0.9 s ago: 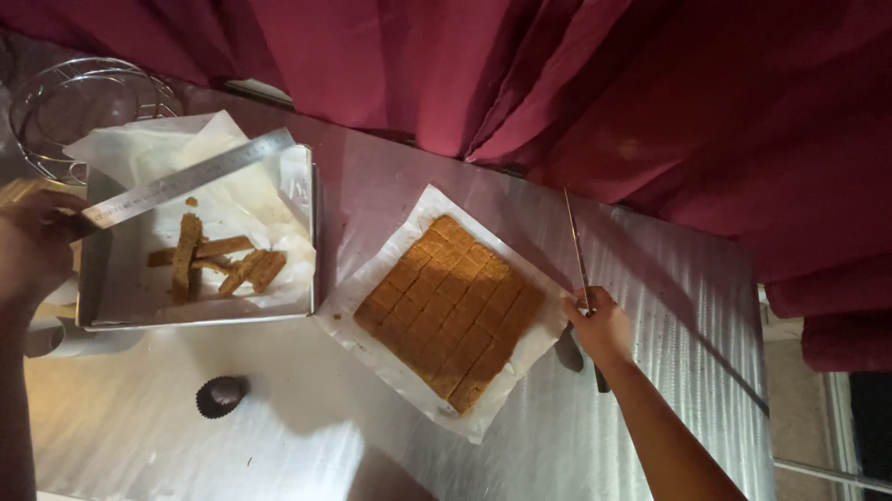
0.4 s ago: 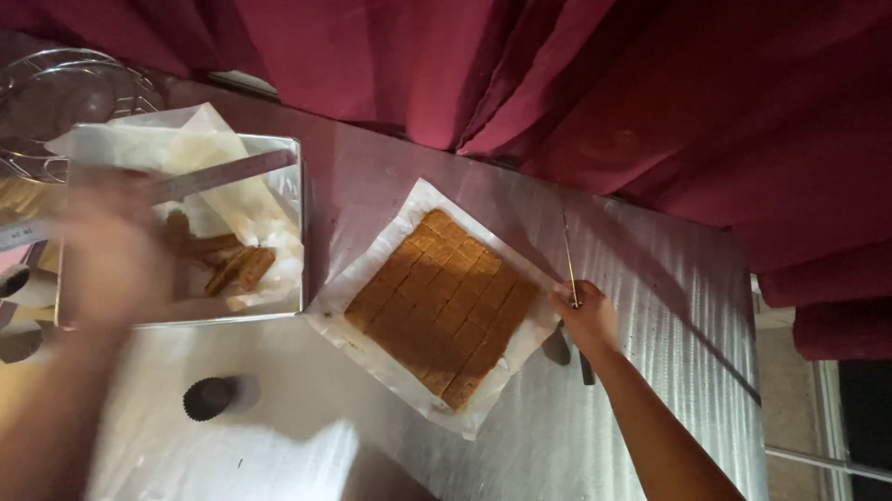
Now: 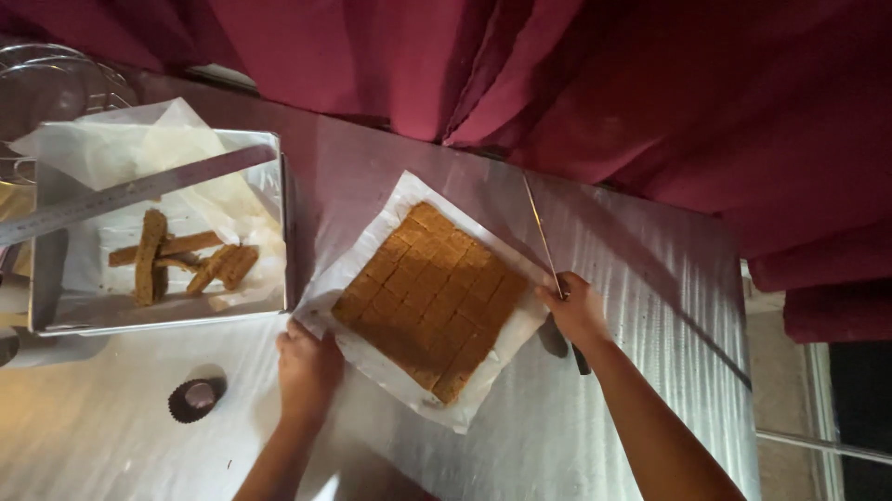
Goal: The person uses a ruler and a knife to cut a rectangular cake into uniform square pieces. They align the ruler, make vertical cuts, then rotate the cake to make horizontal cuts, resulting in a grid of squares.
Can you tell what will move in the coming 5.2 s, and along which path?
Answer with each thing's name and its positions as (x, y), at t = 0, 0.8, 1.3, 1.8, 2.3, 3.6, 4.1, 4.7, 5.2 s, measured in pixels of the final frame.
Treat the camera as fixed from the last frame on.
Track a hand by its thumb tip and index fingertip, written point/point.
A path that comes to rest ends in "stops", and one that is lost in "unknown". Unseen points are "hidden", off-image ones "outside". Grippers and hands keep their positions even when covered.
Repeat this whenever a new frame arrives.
long black-handled knife: (553, 273) (547, 269) (506, 352) (509, 347) (470, 338) (457, 251) stops
square brown cake on parchment paper: (431, 301) (427, 302) (394, 288) (403, 294) (389, 228) stops
crumpled parchment tin liner: (174, 174) (174, 174) (174, 174) (174, 174) (174, 174) (174, 174) (174, 174) (240, 135) (188, 136)
left hand: (331, 334)/(302, 325) (315, 305)/(312, 290) (302, 198)/(302, 213) (332, 212)/(327, 196) (378, 437)/(374, 406) (263, 368)/(278, 390) (17, 278)/(2, 241) (160, 75)/(156, 79) (95, 96)/(88, 69)
right hand: (539, 289)/(552, 283) (539, 290)/(551, 285) (488, 372)/(496, 376) (501, 357)/(515, 329) (477, 323)/(482, 307) unknown

